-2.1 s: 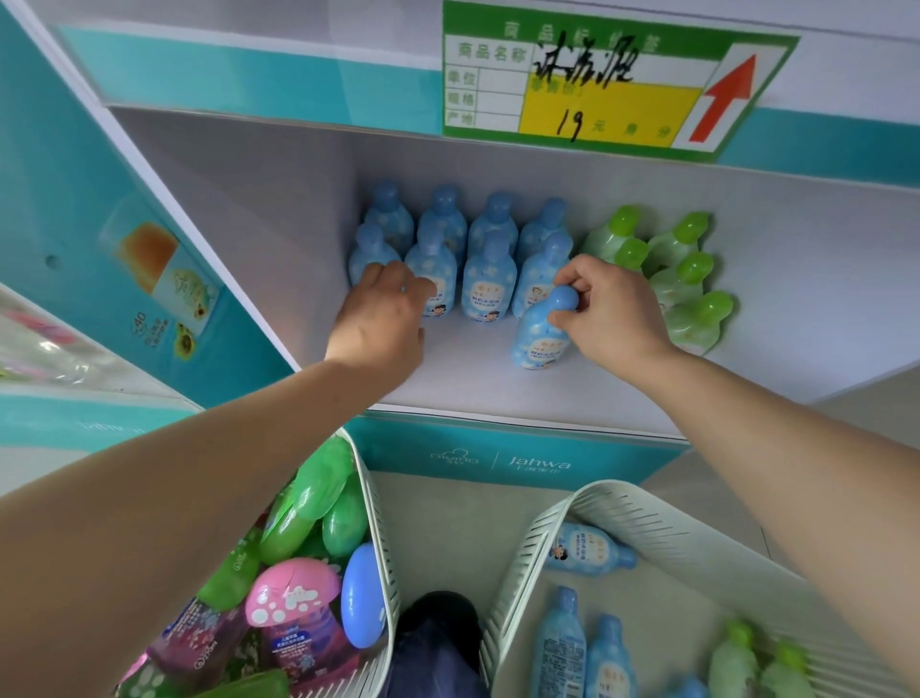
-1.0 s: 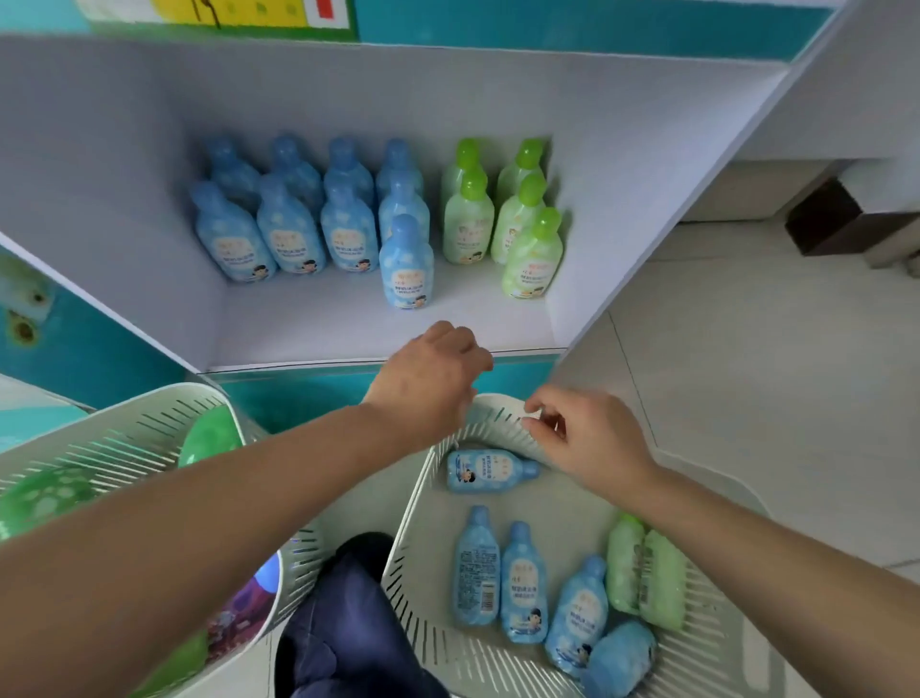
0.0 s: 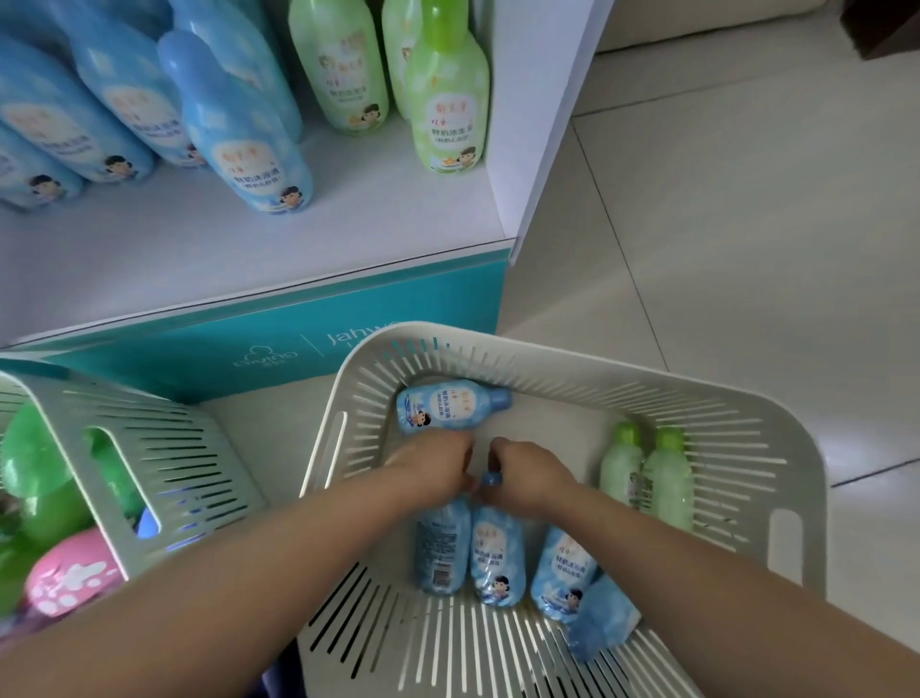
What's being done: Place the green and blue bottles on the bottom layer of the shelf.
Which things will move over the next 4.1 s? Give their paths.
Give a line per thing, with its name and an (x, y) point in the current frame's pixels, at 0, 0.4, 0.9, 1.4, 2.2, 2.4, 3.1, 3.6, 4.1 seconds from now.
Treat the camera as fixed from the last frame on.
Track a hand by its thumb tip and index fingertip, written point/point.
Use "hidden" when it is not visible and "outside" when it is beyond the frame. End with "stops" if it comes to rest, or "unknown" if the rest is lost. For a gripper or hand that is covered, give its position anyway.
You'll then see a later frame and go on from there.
blue bottle: (443, 544) (424, 541) (402, 438) (61, 303) (110, 168) (128, 163) (135, 175) (139, 182) (139, 182)
blue bottle: (497, 547) (496, 534) (482, 453) (175, 298) (165, 249) (170, 249) (58, 246) (23, 199) (56, 191)
left hand: (473, 478)/(462, 466) (424, 484)/(431, 482) (390, 379)/(427, 362) outside/(0, 154) (33, 95)/(83, 79) (53, 72)/(105, 63) (13, 250)/(35, 171) (34, 318)/(24, 289) (19, 318)/(5, 301)
right hand: (474, 488)/(494, 468) (484, 498)/(495, 474) (485, 425)/(490, 396) (143, 254)/(149, 181) (112, 213)/(118, 161) (103, 212)/(115, 159) outside outside outside

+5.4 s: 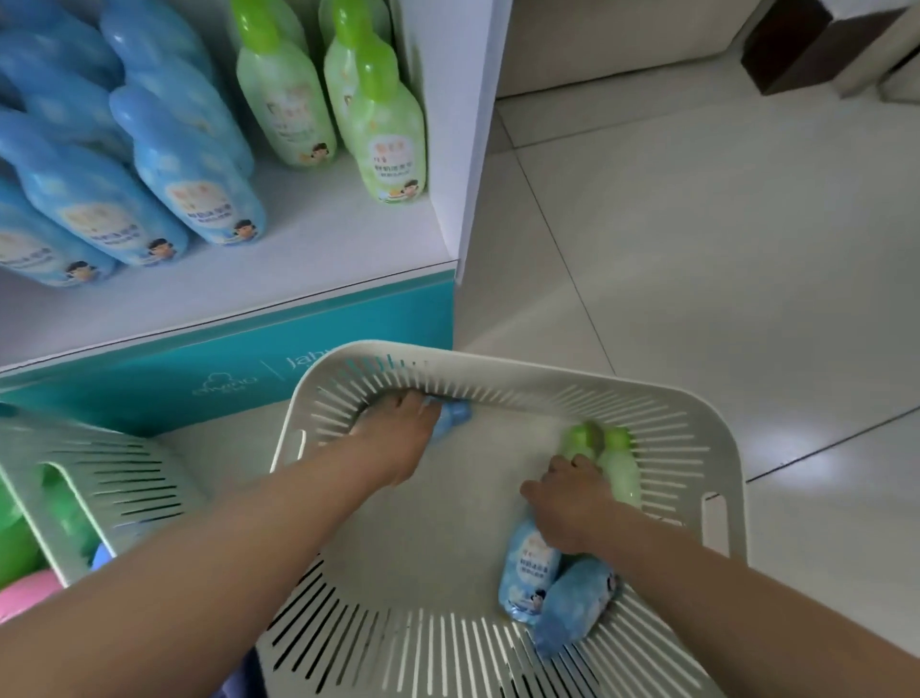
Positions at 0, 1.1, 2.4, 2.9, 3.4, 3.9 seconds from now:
blue bottle: (434, 417) (356, 471) outside outside outside outside
blue bottle: (529, 567) (429, 457) (80, 332) (75, 338) outside outside
left hand: (410, 441)/(435, 392) (365, 495)/(384, 398) outside outside outside outside
right hand: (538, 510)/(535, 487) (429, 396)/(422, 396) (14, 292)/outside outside outside outside

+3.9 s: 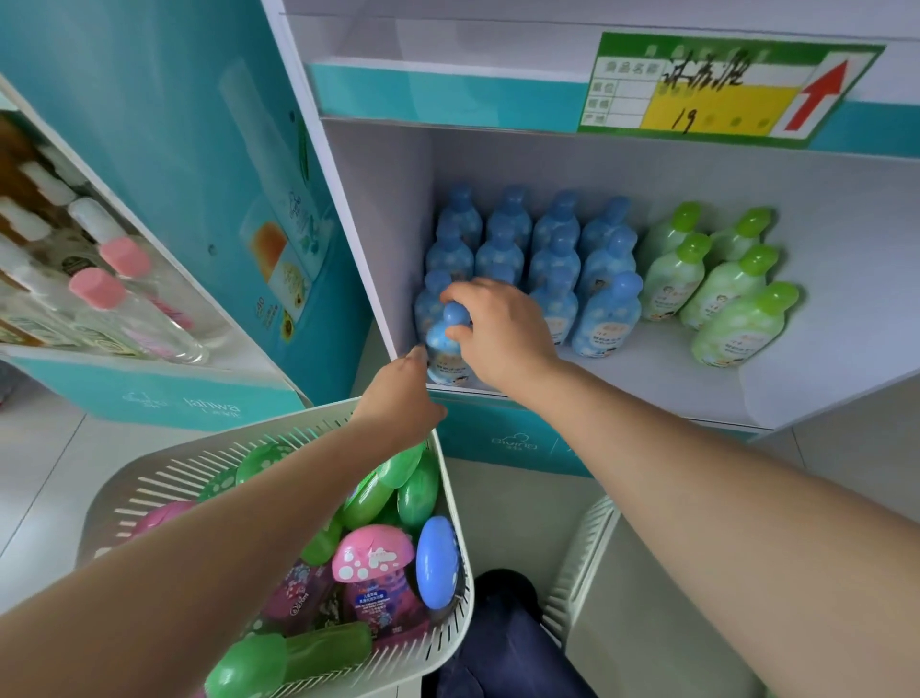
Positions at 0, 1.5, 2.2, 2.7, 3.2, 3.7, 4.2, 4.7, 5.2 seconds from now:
blue bottle: outside outside outside outside outside outside (765, 578) (659, 406) (604, 368)
light green bottle: outside outside outside outside outside outside (821, 601) (757, 393) (682, 331)
left hand: (438, 404)/(426, 374) (493, 420)/(460, 392) (713, 565)/(715, 538) outside/(694, 697) outside (743, 659)/(729, 648) (772, 537)/(756, 508) (667, 372)/(644, 365) (617, 336)/(599, 332)
right hand: (456, 323)/(446, 297) (570, 405)/(569, 364) (807, 603)/(800, 592) (840, 676)/(832, 645) (841, 689)/(830, 668) outside/(818, 692) (872, 589)/(809, 562) (770, 361)/(794, 347) (679, 296)/(717, 302)

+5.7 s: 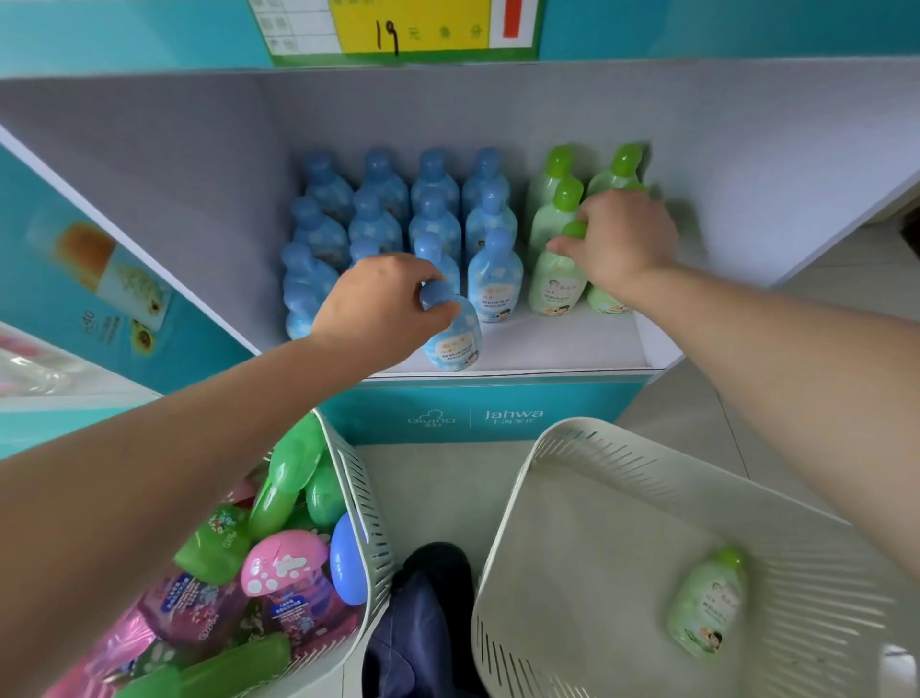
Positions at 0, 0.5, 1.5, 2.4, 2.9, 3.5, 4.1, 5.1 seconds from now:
blue bottle: (450, 328) (396, 333) (390, 324) (382, 326) stops
light green bottle: (709, 602) (709, 602) (709, 602) (709, 602) (706, 598) (655, 604) (664, 503) (629, 322)
left hand: (450, 291)/(438, 285) (396, 291)/(382, 297) (385, 288)/(366, 279) (553, 377)/(551, 339) (675, 554)/(664, 530) (674, 591)/(658, 528) (672, 511)/(676, 439) (609, 367)/(612, 321)
right hand: (548, 240)/(587, 228) (569, 284)/(605, 262) (650, 451)/(672, 462) (733, 576)/(743, 570) (716, 578)/(738, 559) (649, 562)/(657, 540) (665, 465)/(691, 459) (653, 285)/(665, 276)

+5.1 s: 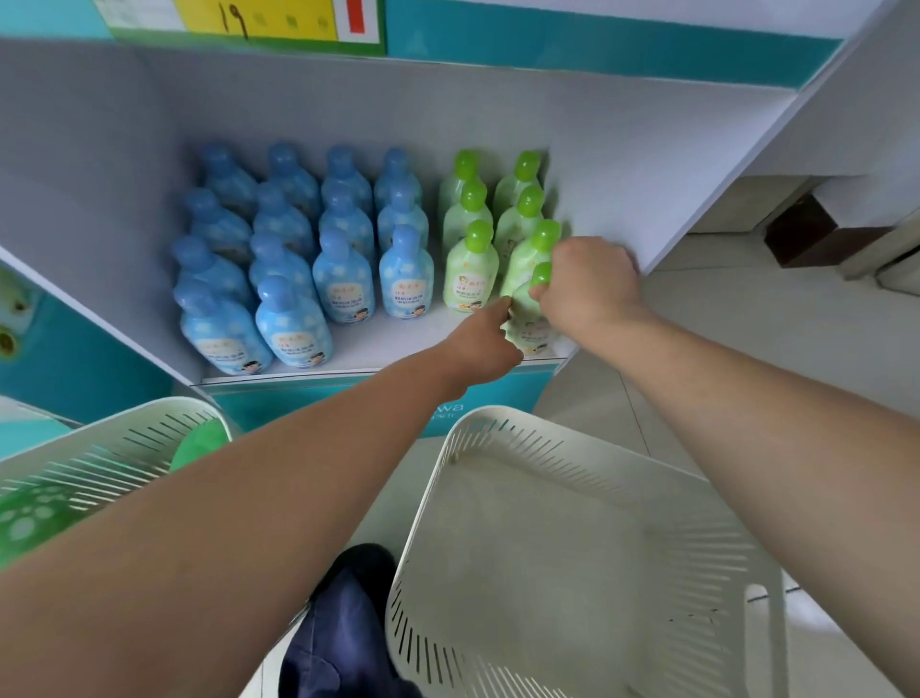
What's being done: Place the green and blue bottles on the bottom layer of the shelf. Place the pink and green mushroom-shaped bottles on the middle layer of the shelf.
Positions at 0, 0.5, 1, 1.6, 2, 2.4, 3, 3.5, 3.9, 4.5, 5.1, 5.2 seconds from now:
white slotted plastic basket: (582, 568) (582, 568) (575, 585) (718, 516) (690, 482) stops
white slotted plastic basket: (108, 496) (108, 496) (108, 496) (108, 496) (108, 496) (68, 586) (272, 564) (346, 552) stops
pink mushroom-shaped bottle: (49, 631) (49, 631) (49, 631) (49, 631) (49, 631) (49, 631) (49, 631) (49, 631) (49, 631) (328, 553) (261, 489) (224, 482)
green mushroom-shaped bottle: (198, 445) (198, 445) (198, 445) (198, 445) (198, 445) (198, 445) (198, 445) (198, 445) (198, 445) (421, 474) (400, 441) (403, 438)
left hand: (513, 356)/(517, 314) (515, 360)/(510, 299) (412, 416)/(431, 396) (438, 462)/(460, 440) (273, 457)/(293, 442) (246, 559)/(277, 492) (440, 571)/(458, 507) (503, 567)/(525, 502) (339, 450)/(341, 421) (322, 542)/(297, 512) (223, 523)/(232, 410) (188, 530)/(199, 383)
right hand: (549, 279)/(560, 272) (565, 286)/(564, 278) (437, 476)/(421, 458) (568, 513)/(552, 473) (583, 469)/(566, 473) (315, 525)/(290, 501) (442, 470)/(392, 462) (507, 439)/(500, 453) (469, 463)/(438, 437) (451, 481)/(426, 450) (377, 455)/(380, 383) (371, 462)/(371, 370)

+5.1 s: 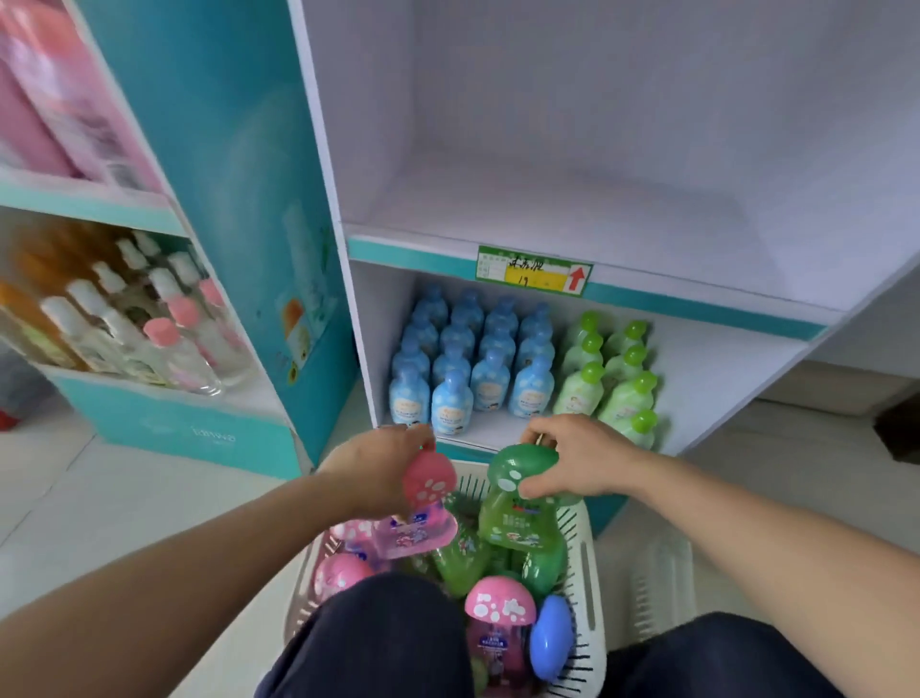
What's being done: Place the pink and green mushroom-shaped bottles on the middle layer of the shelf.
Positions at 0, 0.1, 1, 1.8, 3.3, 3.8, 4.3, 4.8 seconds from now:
pink mushroom-shaped bottle: (420, 507) (412, 499) (483, 135) (465, 91) (475, 90) (455, 96) stops
green mushroom-shaped bottle: (519, 499) (527, 493) (614, 220) (575, 171) (561, 165) (545, 137) (541, 129) (542, 116)
left hand: (416, 511)/(433, 446) (418, 501)/(437, 425) (485, 169)/(492, 42) (472, 101)/(471, 44) (455, 92)/(456, 23) (431, 156)/(429, 135) (432, 183)/(424, 171) (452, 202)/(440, 187)
right hand: (516, 495)/(522, 454) (524, 490)/(526, 442) (646, 143)/(668, 80) (583, 103)/(601, 61) (560, 101)/(582, 72) (541, 72)/(560, 53) (545, 63)/(570, 40) (551, 93)/(571, 36)

